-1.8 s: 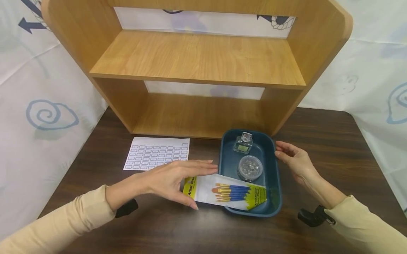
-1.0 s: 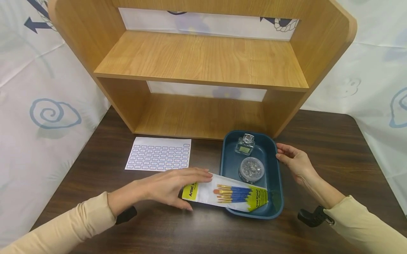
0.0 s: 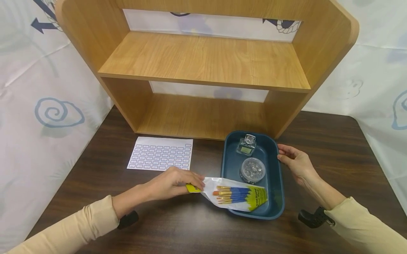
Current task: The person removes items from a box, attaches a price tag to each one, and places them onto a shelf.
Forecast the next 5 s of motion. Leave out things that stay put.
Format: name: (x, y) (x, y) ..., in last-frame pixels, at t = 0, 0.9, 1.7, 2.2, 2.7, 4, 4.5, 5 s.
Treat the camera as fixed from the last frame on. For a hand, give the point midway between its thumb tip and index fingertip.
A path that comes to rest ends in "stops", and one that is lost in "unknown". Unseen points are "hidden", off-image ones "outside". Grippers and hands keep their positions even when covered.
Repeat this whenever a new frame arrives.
pack of artist paintbrushes: (226, 194) (217, 190) (182, 178) (167, 186) (164, 189) (162, 188) stops
left hand: (194, 189) (179, 182) (140, 172) (128, 180) (128, 186) (131, 192) (129, 168) (128, 147)

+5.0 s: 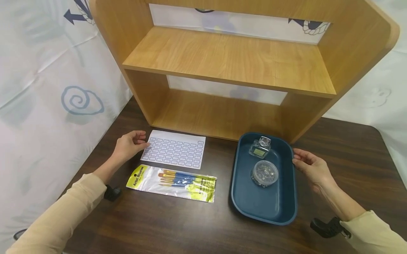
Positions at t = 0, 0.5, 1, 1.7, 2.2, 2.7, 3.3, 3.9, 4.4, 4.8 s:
right hand: (286, 155) (292, 150) (232, 139) (199, 145) (198, 145) (198, 145) (196, 145) stops

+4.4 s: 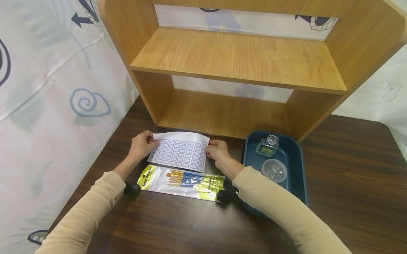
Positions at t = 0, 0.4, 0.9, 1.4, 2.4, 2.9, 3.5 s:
white sheet of price labels: (179, 150) (180, 151) (182, 149) (187, 145) stops
small blue-bordered price sticker: (205, 143) (206, 143) (208, 141) (215, 135) stops
left hand: (151, 141) (151, 141) (151, 138) (155, 134) (155, 135) (156, 135) (160, 136)
right hand: (202, 145) (202, 146) (205, 143) (212, 137) (213, 134) (215, 135) (215, 136)

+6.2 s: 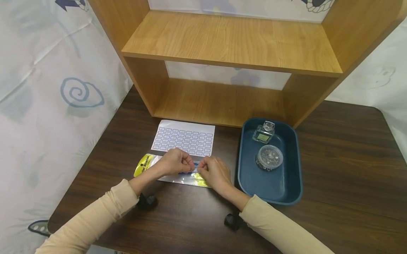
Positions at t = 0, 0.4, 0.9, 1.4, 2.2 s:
left hand: (187, 170) (187, 169) (184, 166) (150, 113) (133, 78)

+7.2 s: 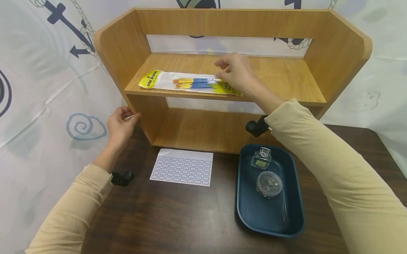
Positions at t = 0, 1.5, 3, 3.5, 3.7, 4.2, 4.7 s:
left hand: (133, 111) (150, 135) (257, 172) (263, 176) (264, 177) stops
right hand: (210, 71) (293, 147) (288, 163) stops

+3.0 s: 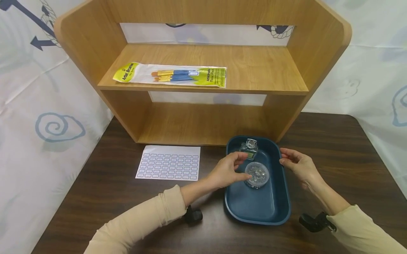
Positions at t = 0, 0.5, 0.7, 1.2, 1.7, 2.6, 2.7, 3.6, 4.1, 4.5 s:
round clear tub of metal pins: (256, 175) (256, 175) (256, 175) (257, 175) (257, 175) (260, 174) (261, 173) (231, 162) (200, 172) (188, 184)
left hand: (244, 166) (250, 168) (251, 170) (251, 171) (251, 171) (255, 171) (256, 170) (225, 160) (194, 170) (182, 181)

